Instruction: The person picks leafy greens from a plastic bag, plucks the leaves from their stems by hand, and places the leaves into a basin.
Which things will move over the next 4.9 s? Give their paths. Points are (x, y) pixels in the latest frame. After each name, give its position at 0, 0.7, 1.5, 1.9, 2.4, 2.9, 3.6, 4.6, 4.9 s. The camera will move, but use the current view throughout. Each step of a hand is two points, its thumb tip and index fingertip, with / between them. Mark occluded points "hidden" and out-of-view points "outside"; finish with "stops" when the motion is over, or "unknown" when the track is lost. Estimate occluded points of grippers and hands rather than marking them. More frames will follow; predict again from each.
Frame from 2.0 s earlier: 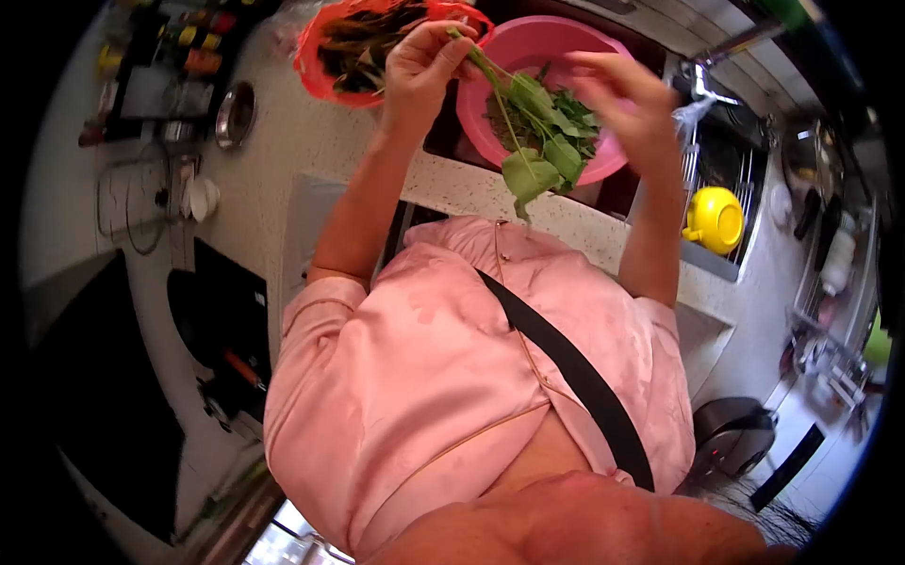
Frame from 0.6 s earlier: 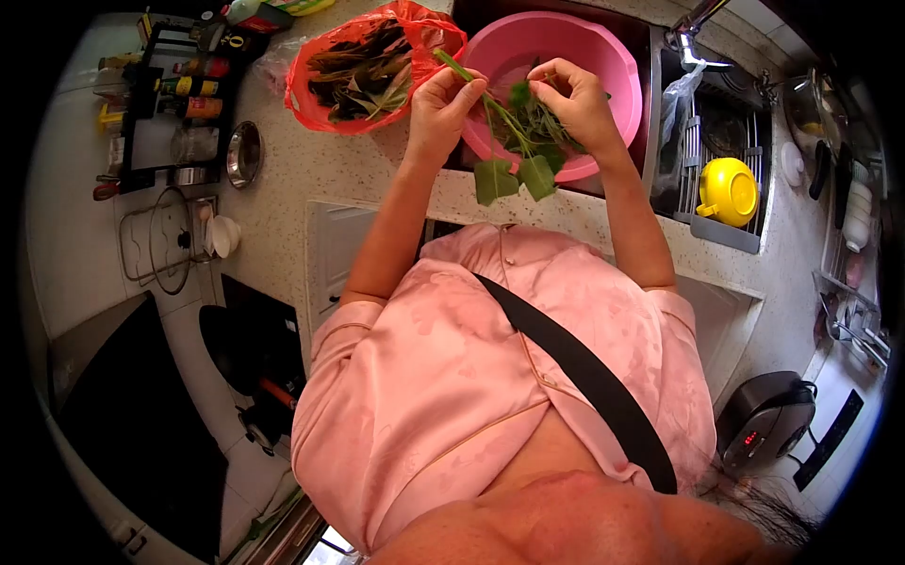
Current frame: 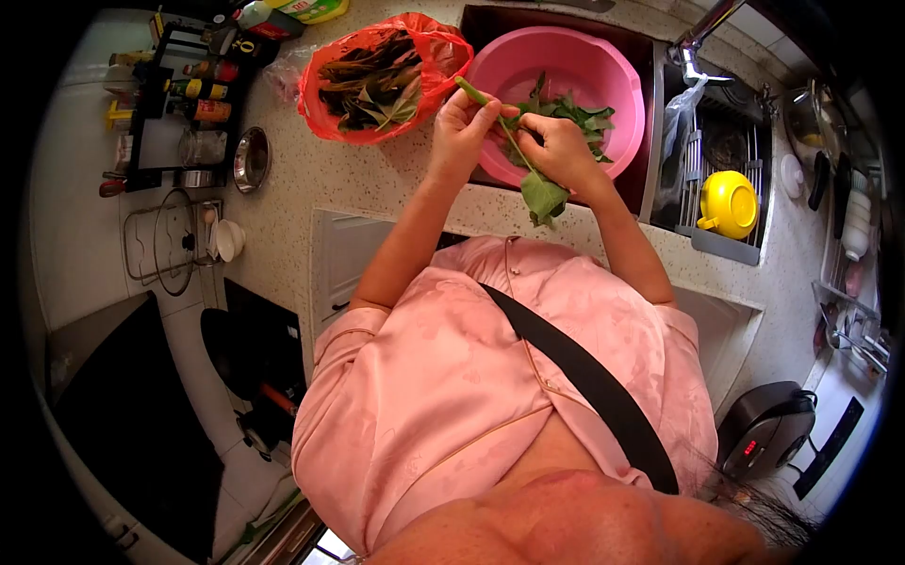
leafy green stem: (515, 144) (491, 142) (506, 131) (509, 129) (451, 125) hidden hidden hidden hidden
small green stem scrap: hidden hidden hidden hidden hidden (597, 218) (538, 156) (714, 127) hidden
left hand: (493, 101)/(496, 103) (470, 88)/(478, 93) (486, 109)/(484, 118) (479, 113)/(482, 123) (440, 116)/(447, 128) (527, 156)/(530, 150) (531, 142)/(545, 150) (530, 174)/(541, 175) (491, 137)/(499, 136)
right hand: (523, 134)/(521, 129) (579, 75)/(564, 82) (532, 133)/(526, 139) (541, 120)/(538, 129) (588, 64)/(577, 63) (587, 149)/(580, 133) (551, 160)/(549, 162) (710, 131)/(700, 126) (674, 138)/(671, 137)

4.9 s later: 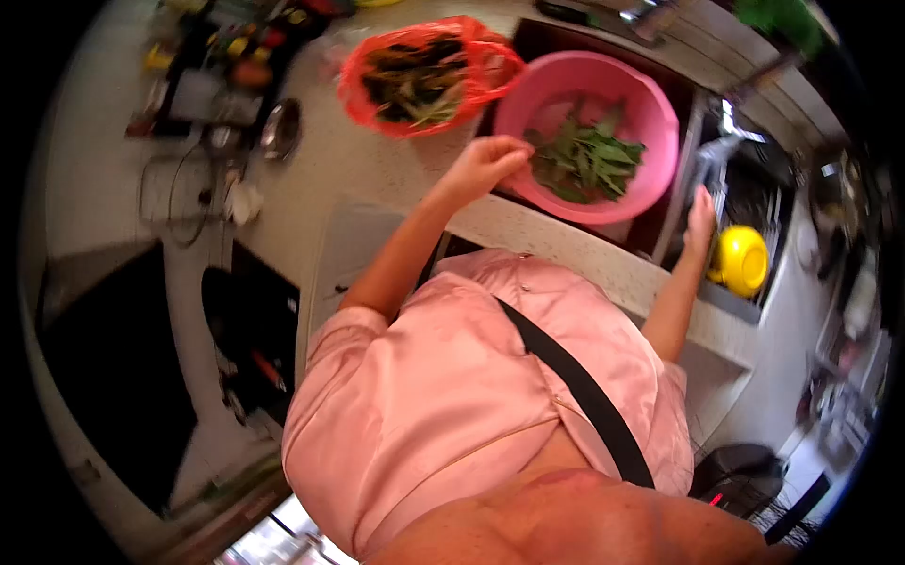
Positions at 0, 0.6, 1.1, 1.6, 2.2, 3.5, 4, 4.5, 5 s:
leafy green stem: hidden (419, 91) (403, 37) (452, 64) (571, 152) (505, 135) (501, 140) (481, 141) (504, 160)
left hand: (523, 156)/(531, 155) (386, 49)/(385, 56) (368, 48)/(363, 38) (324, 50)/(340, 39) (560, 79)/(570, 79) (602, 98)/(590, 102) (590, 108)/(577, 113) (594, 114)/(574, 121) (564, 100)/(553, 118)
right hand: (699, 185)/(697, 183) (705, 188)/(705, 180) (690, 179)/(687, 172) (644, 142)/(638, 135) (579, 110)/(573, 108) (602, 126)/(590, 121) (586, 140)/(579, 134) (592, 127)/(580, 127) (662, 130)/(655, 126)

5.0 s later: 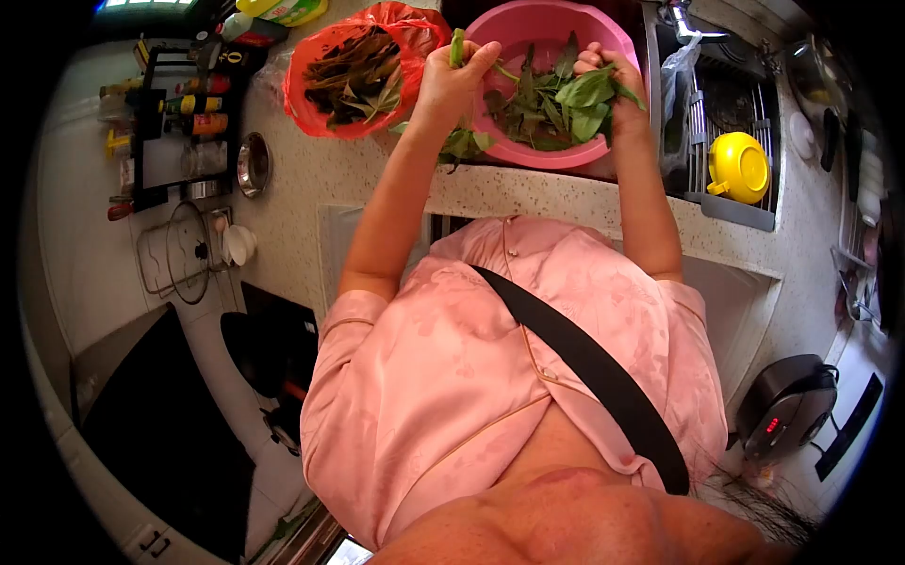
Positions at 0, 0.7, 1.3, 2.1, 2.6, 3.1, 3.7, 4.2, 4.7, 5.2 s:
leafy green stem: (452, 124) (474, 135) (482, 109) (518, 129) (508, 123) (512, 117) (506, 119) (525, 102) (536, 79) (520, 77)
left hand: (493, 47)/(490, 68) (527, 67)/(523, 84) (440, 21)/(470, 40) (510, 63)/(511, 64) (505, 61)/(509, 63) (486, 52)/(491, 59) (460, 62)/(463, 70) (487, 62)/(483, 71) (478, 61)/(479, 68) (509, 73)/(494, 69)
right hand: (610, 49)/(602, 47) (561, 90)/(555, 79) (577, 113)/(576, 95) (531, 84)/(525, 89) (556, 79)/(541, 84) (569, 57)/(528, 68) (622, 83)/(568, 86) (616, 82)/(601, 76) (639, 91)/(632, 84) (552, 80)/(548, 71)

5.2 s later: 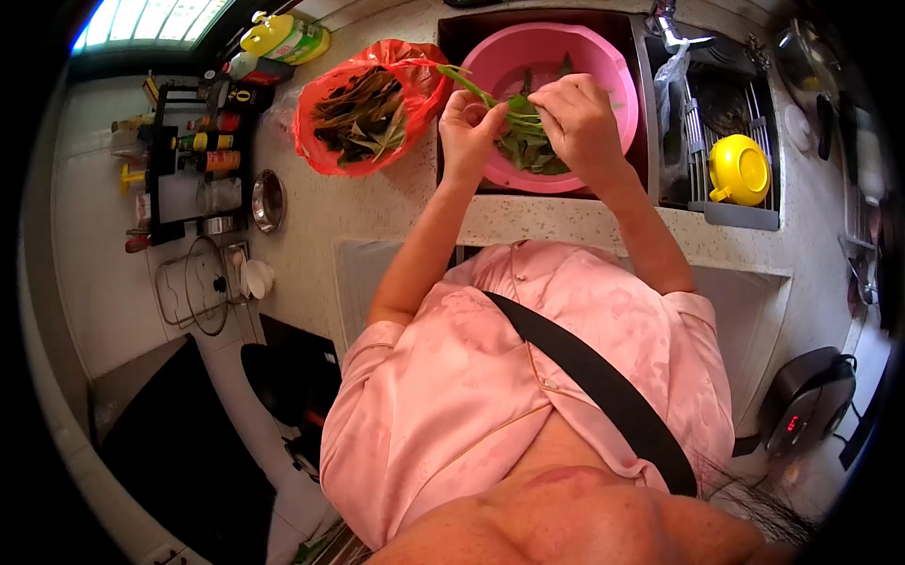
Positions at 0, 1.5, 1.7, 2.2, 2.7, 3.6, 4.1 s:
leafy green stem: (515, 109) (519, 110) (517, 108) (499, 107) (492, 114) (498, 118) (465, 111)
left hand: (505, 106)/(491, 102) (503, 99)/(489, 99) (496, 98)/(484, 94) (464, 94)/(456, 91) (466, 99)/(460, 100) (476, 102)/(467, 103) (437, 112)/(436, 117)
right hand: (545, 110)/(540, 102) (540, 114)/(528, 116) (545, 108)/(532, 108) (583, 87)/(577, 80) (524, 129)/(520, 121) (518, 138)/(509, 143) (565, 95)/(555, 97)

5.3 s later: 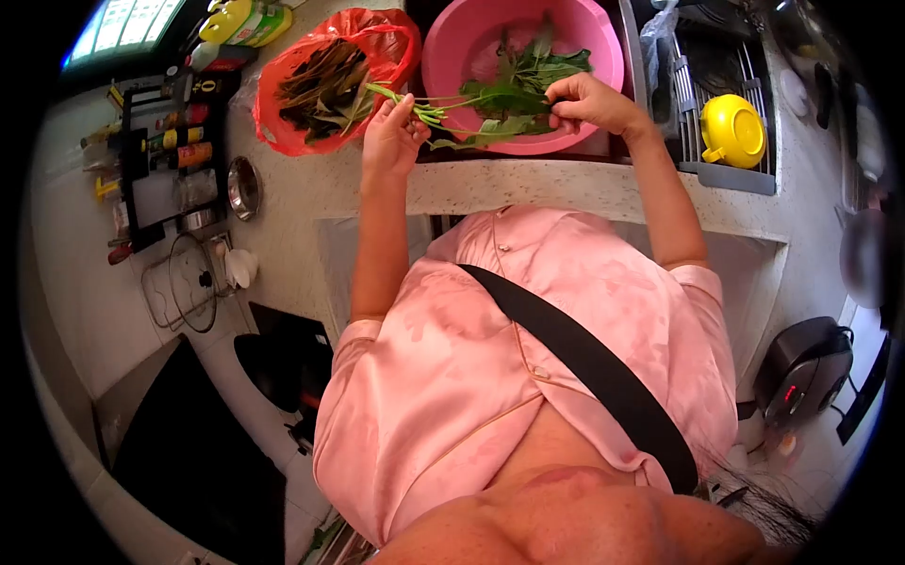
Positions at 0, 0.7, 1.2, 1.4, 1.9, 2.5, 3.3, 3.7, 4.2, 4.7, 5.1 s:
leafy green stem: (445, 106) (465, 102) (475, 100) (469, 92) (478, 80) (463, 91) (468, 110) (462, 112) (432, 114) (473, 100) (469, 94)
left hand: (405, 96)/(401, 102) (436, 96)/(436, 97) (459, 86)/(458, 85) (449, 78)/(452, 79) (457, 68)/(453, 69) (449, 84)/(448, 86) (486, 94)/(487, 105) (469, 89)/(471, 97) (431, 89)/(435, 91) (488, 85)/(490, 91) (486, 71)/(486, 82)
right hand: (557, 111)/(544, 106) (675, 61)/(675, 63) (505, 112)/(497, 108) (528, 70)/(526, 84) (527, 86)/(526, 100) (647, 51)/(642, 60) (522, 56)/(507, 59) (522, 109)/(517, 111) (572, 43)/(565, 43) (680, 72)/(682, 63) (629, 43)/(634, 40)

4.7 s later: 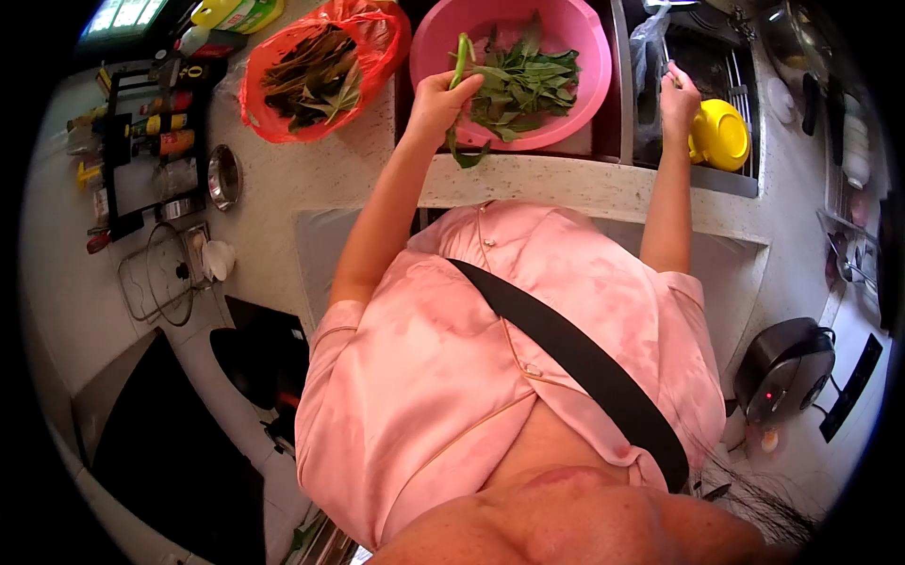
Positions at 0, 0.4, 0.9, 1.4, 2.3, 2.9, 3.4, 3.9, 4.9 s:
leafy green stem: (461, 92) (457, 86) (450, 65) (427, 82) (429, 97) (467, 89) (453, 82) (476, 86) (461, 90)
left hand: (478, 78)/(479, 84) (476, 64)/(474, 75) (420, 43)/(445, 35) (378, 47)/(407, 22) (409, 66)/(430, 54) (452, 64)/(479, 67) (426, 67)/(450, 60) (450, 75)/(475, 73) (437, 70)/(459, 72)
right hand: (667, 75)/(670, 66) (620, 44)/(624, 42) (488, 86)/(475, 88) (497, 146)/(487, 129) (525, 107)/(519, 79) (480, 94)/(479, 58) (477, 106)/(479, 107) (505, 78)/(499, 93) (478, 96)/(481, 102)

